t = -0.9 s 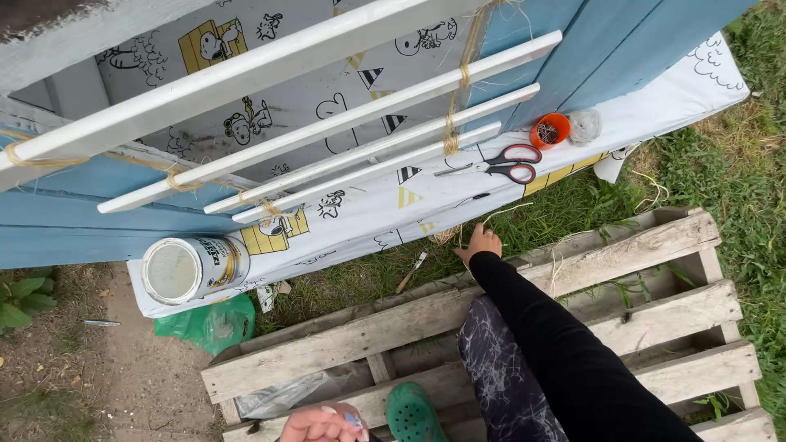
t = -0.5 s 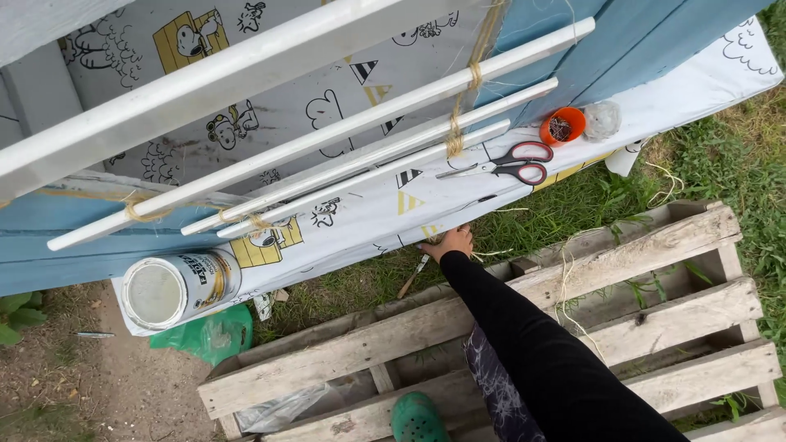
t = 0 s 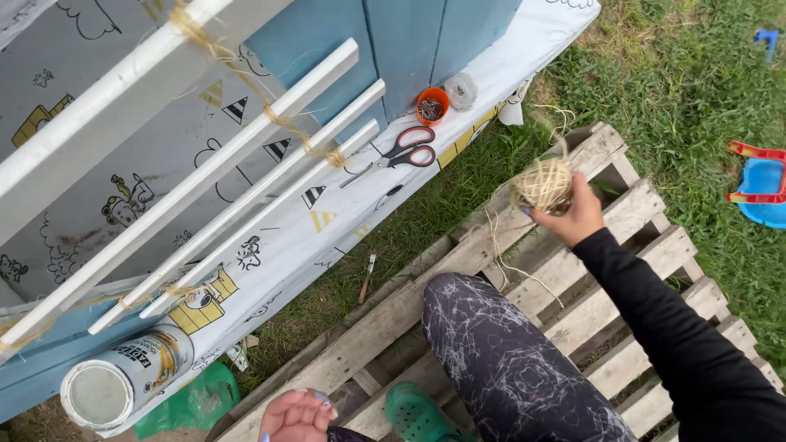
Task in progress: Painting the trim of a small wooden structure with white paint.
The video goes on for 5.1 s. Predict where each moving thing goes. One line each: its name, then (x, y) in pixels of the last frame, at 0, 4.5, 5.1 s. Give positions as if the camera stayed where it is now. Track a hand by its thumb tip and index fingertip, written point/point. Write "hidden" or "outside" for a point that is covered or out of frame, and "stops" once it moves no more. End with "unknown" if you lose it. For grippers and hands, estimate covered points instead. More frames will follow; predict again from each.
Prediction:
ball of twine: (542, 185) (292, 371) (307, 364)
cut piece of twine: hidden (596, 233) (541, 266)
left hand: (275, 436)/(304, 395) (300, 399)/(263, 354) (320, 401)/(286, 346)
right hand: (527, 215)/(550, 183) (630, 247)/(624, 230) (568, 277)/(586, 256)

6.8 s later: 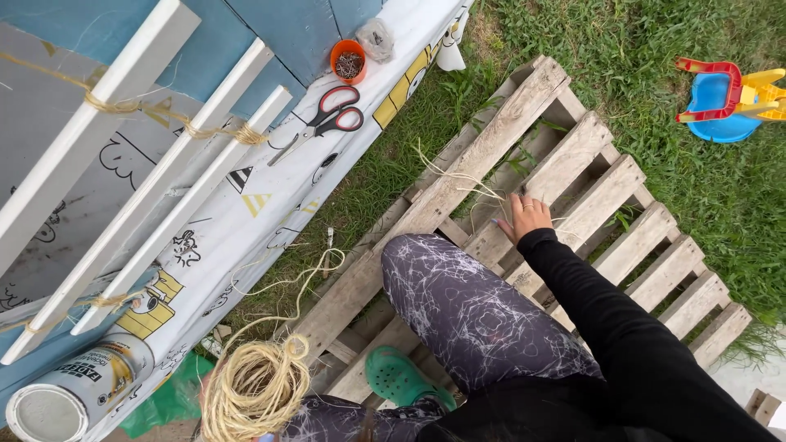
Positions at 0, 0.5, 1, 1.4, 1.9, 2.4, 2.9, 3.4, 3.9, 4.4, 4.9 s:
ball of twine: hidden hidden hidden (257, 370) (298, 348) (589, 252) (564, 200) (547, 203) (533, 248) hidden hidden
cut piece of twine: (481, 196) (481, 196) (530, 191) (512, 195) (471, 215) stops
white slat and twine ladder: (141, 203) (141, 203) (141, 203) (141, 203) (141, 203) (141, 203) (141, 203) (141, 203) (141, 203) (132, 145) (135, 304)
right hand: (498, 218)/(512, 195) (447, 207)/(456, 212) (550, 222)/(530, 217) (534, 192)/(512, 188) (485, 301)/(479, 275) (539, 236)/(589, 188) (545, 192)/(589, 178) (533, 212)/(594, 189) (376, 218)/(370, 198) (230, 176)/(196, 169) (313, 258)/(297, 251)

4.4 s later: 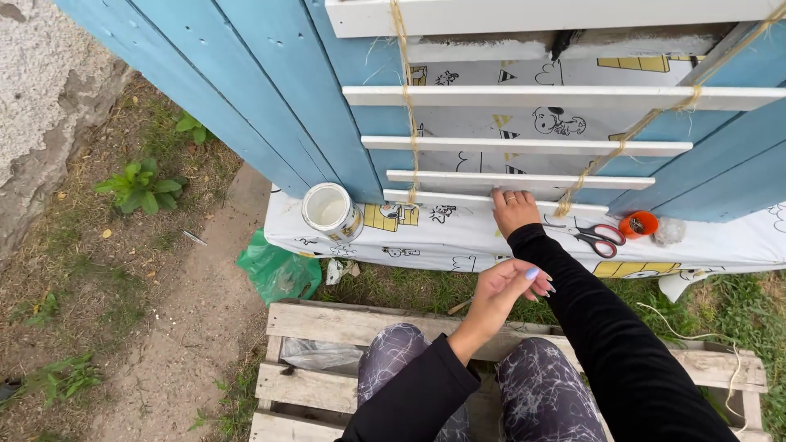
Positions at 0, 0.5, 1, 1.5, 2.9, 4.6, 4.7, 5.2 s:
white slat and twine ladder: (522, 157) (531, 210) (527, 212) (526, 205) outside outside stops
left hand: (535, 271)/(546, 273) (519, 255)/(498, 218) (529, 282)/(491, 243) (541, 272)/(500, 239) (587, 367)/(589, 337) (547, 359)/(552, 326) (541, 352)/(546, 319) (370, 316)/(365, 310)
right hand: (496, 208)/(495, 189) (507, 288)/(509, 274) (518, 286)/(524, 265) (530, 250)/(534, 227) (616, 44)/(629, 39) (483, 139)/(494, 97) (481, 188)/(482, 154) (543, 333)/(542, 318)

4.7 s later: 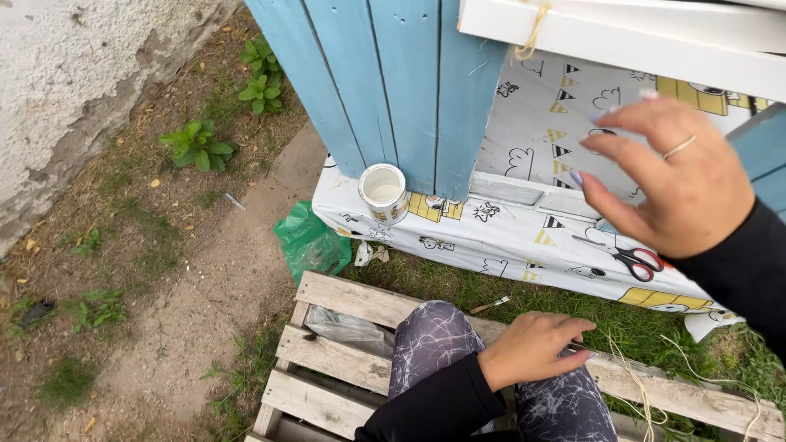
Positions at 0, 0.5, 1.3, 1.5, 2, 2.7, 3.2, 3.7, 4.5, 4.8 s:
can of white paint: (384, 193) (384, 193) (384, 193) (384, 193) (384, 193) (416, 210) (556, 232) (582, 248) (577, 247) (583, 246)
small wooden-handled paintbrush: (489, 304) (489, 304) (489, 304) (512, 304) (538, 297) (602, 243) (650, 225) (675, 256) (643, 250) (652, 246)
left hand: (588, 351)/(594, 322) (401, 302)/(396, 297) (402, 349)/(400, 337) (403, 347)/(400, 337) (397, 232)/(347, 210) (436, 240)/(384, 195) (578, 284)/(542, 227) (600, 302)/(570, 252) (595, 297)/(569, 246) (597, 297)/(574, 244)
right hand: (580, 174)/(591, 141) (575, 344)/(575, 330) (499, 316)/(489, 302) (498, 320)/(494, 316) (544, 314)/(536, 311) (627, 268)/(625, 264) (606, 264)/(594, 254) (622, 284)/(603, 271) (606, 276)/(593, 266) (605, 268)/(596, 258)

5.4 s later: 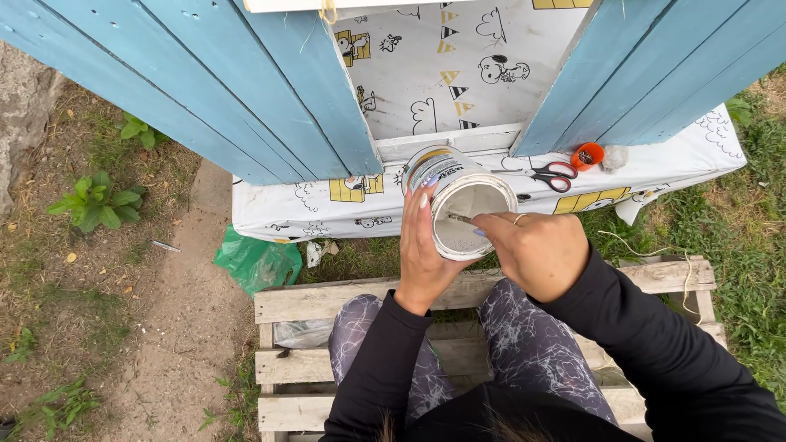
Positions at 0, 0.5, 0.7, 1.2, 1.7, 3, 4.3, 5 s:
can of white paint: (461, 203) (459, 202) (459, 200) (441, 195) (442, 194) (421, 194) (412, 228) (414, 226)
small wooden-handled paintbrush: (464, 220) (468, 196) (469, 198) (495, 196) (487, 198) (509, 165) (513, 154) (462, 158)
left hand: (488, 241)/(426, 200) (488, 240)/(430, 200) (487, 238)/(432, 200) (469, 234)/(396, 186) (467, 230)/(393, 178) (454, 214)/(368, 178) (449, 249)/(352, 211) (452, 250)/(355, 210)
right hand: (497, 225)/(484, 224) (479, 212)/(468, 203) (480, 209)/(477, 205) (526, 198)/(524, 184) (516, 201)/(510, 197) (519, 179)/(512, 176) (523, 155)/(517, 156) (458, 167)/(465, 155)

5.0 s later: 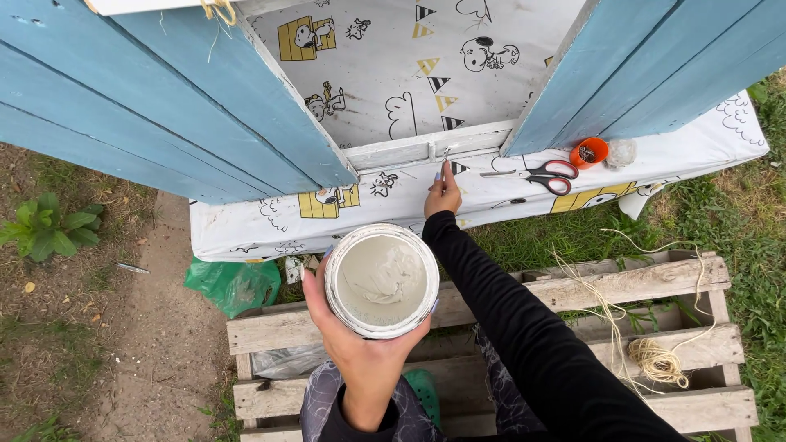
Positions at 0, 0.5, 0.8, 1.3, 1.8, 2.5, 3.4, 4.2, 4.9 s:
small wooden-handled paintbrush: (445, 165) (450, 164) (484, 165) (440, 166) (464, 169) (440, 163) (482, 161) (505, 158) (499, 164)
left hand: (427, 309)/(301, 277) (431, 305)/(307, 271) (426, 311)/(304, 277) (431, 311)/(306, 276) (430, 307)/(307, 271) (434, 304)/(313, 267) (439, 304)/(317, 268) (436, 307)/(310, 273) (435, 309)/(312, 273)
right hand: (441, 175)/(448, 161) (463, 173)/(459, 168) (494, 161)/(489, 160) (445, 173)/(443, 164) (466, 172)/(466, 162) (451, 174)/(448, 165) (489, 168)/(480, 164) (507, 178)/(508, 166) (508, 178)/(504, 166)

